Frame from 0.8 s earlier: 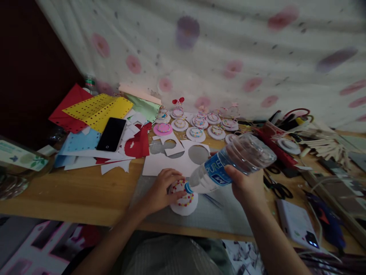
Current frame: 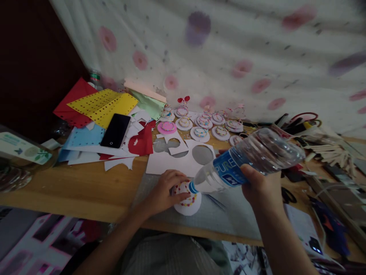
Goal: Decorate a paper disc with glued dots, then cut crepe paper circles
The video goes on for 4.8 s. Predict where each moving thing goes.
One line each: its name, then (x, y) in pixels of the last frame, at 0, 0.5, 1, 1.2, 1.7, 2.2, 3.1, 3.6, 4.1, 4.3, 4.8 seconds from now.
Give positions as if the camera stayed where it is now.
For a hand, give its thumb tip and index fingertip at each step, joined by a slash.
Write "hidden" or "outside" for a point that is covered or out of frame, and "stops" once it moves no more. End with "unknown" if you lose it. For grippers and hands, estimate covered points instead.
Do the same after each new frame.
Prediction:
clear water bottle with blue label: (243, 162) (232, 164) (233, 171) (232, 170) (232, 170) (231, 170) (228, 167) (228, 167) (236, 171) (239, 175) (248, 177)
paper disc with colored dots: (186, 195) (186, 198) (184, 199) (184, 199) (185, 199) (185, 200) (186, 201) (186, 200) (189, 201) (189, 202) (193, 203)
left hand: (190, 196)/(191, 182) (191, 198)/(192, 185) (190, 203)/(192, 186) (190, 204)/(192, 186) (190, 203)/(192, 187) (192, 205)/(191, 187) (195, 201)/(192, 189) (195, 202)/(193, 189) (195, 206)/(195, 188) stops
right hand: (236, 162)/(232, 150) (224, 166)/(226, 153) (235, 186)/(225, 157) (233, 181)/(223, 158) (237, 181)/(225, 155) (235, 176)/(227, 153) (227, 163)/(226, 153) (224, 167)/(223, 155) (239, 179)/(232, 156) (243, 187)/(239, 159) unknown

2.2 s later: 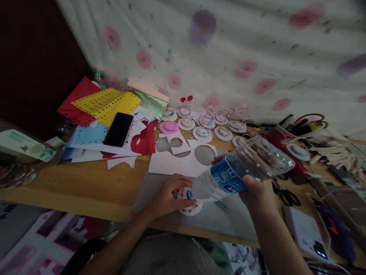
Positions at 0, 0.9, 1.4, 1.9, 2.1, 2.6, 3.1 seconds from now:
clear water bottle with blue label: (236, 170) (232, 167) (232, 167) (241, 172) (244, 176) (253, 178) (261, 180)
paper disc with colored dots: (188, 200) (188, 201) (188, 200) (191, 201) (191, 201) (195, 203) (196, 204)
right hand: (240, 177)/(231, 153) (232, 164)/(230, 153) (228, 168)/(227, 155) (244, 180)/(237, 157) (248, 188)/(243, 160) unknown

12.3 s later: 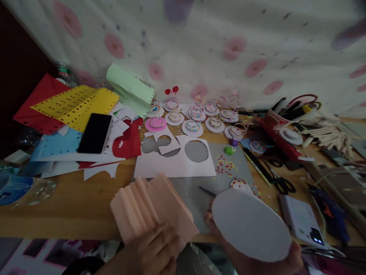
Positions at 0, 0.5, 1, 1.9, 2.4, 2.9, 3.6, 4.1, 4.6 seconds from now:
plain white round disc: (250, 225) (264, 220) (255, 214) (196, 234) (172, 215) (186, 208) (185, 206) (184, 205) (185, 210)
peach crepe paper: (153, 214) (184, 200) (178, 209) (153, 198) (149, 192) (143, 192) (119, 206) (119, 206) (119, 203)
left hand: (175, 263)/(175, 259) (164, 211)/(176, 214) outside/(187, 274) (140, 229)/(150, 227) (134, 217)/(149, 215) (124, 223)/(144, 207) (178, 233)/(188, 213) (173, 222)/(186, 211) (173, 225)/(184, 212)
right hand: (288, 243)/(244, 193) (308, 230)/(255, 191) (288, 225)/(246, 189) (195, 274)/(197, 211) (169, 247)/(178, 198) (180, 224)/(191, 193) (219, 216)/(220, 201) (204, 204)/(203, 210) (204, 196)/(204, 198)

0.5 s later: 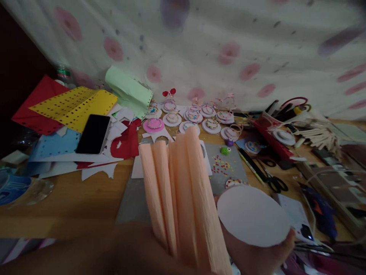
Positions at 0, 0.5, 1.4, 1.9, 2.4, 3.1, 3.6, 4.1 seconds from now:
plain white round disc: (254, 216) (247, 210) (191, 231) (169, 213) (182, 206) (181, 204) (180, 204) (181, 208)
peach crepe paper: (180, 199) (174, 206) (150, 198) (146, 191) (141, 192) (117, 205) (117, 205) (117, 202)
left hand: (161, 209)/(173, 212) (165, 270)/(181, 268) (137, 228)/(147, 226) (132, 216)/(146, 214) (121, 222)/(142, 206) (175, 231)/(184, 212) (169, 220)/(183, 210) (170, 224)/(181, 210)
right hand: (294, 225)/(248, 190) (278, 221)/(240, 188) (190, 270)/(193, 209) (165, 244)/(175, 196) (177, 223)/(188, 192) (214, 214)/(215, 200) (200, 203)/(199, 209) (201, 195)/(200, 198)

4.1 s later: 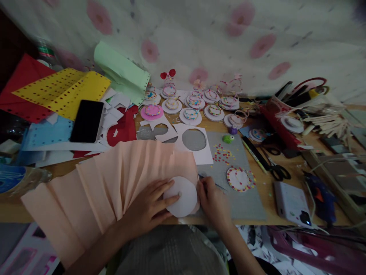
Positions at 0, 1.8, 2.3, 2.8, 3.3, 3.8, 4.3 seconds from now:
left hand: (168, 210)/(179, 198) (171, 207)/(174, 180) (169, 205)/(175, 180) (167, 202)/(174, 180) (165, 202)/(174, 181) (172, 216)/(177, 200) (187, 230)/(183, 201)

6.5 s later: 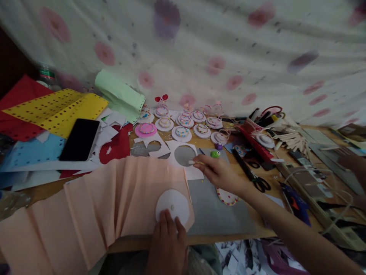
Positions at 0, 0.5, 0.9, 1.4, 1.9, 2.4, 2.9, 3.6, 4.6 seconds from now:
pale yellow pen: (201, 163) (213, 161) (202, 182) (155, 185) (161, 184) (183, 175) (210, 199) (210, 264) outside
left hand: (181, 243)/(178, 220) (187, 235)/(179, 222) (191, 230)/(183, 221) (192, 229)/(182, 220) (191, 231)/(181, 218) (184, 233)/(179, 216) (170, 235)/(182, 213) (163, 231)/(185, 215) (171, 209)/(178, 206)
right hand: (196, 165)/(194, 167) (206, 166)/(208, 166) (175, 173)/(176, 179) (145, 206)/(153, 201) (146, 200)/(145, 194) (164, 178)/(167, 179) (193, 189)/(198, 199) (196, 224)/(196, 244) (193, 257)/(195, 263)

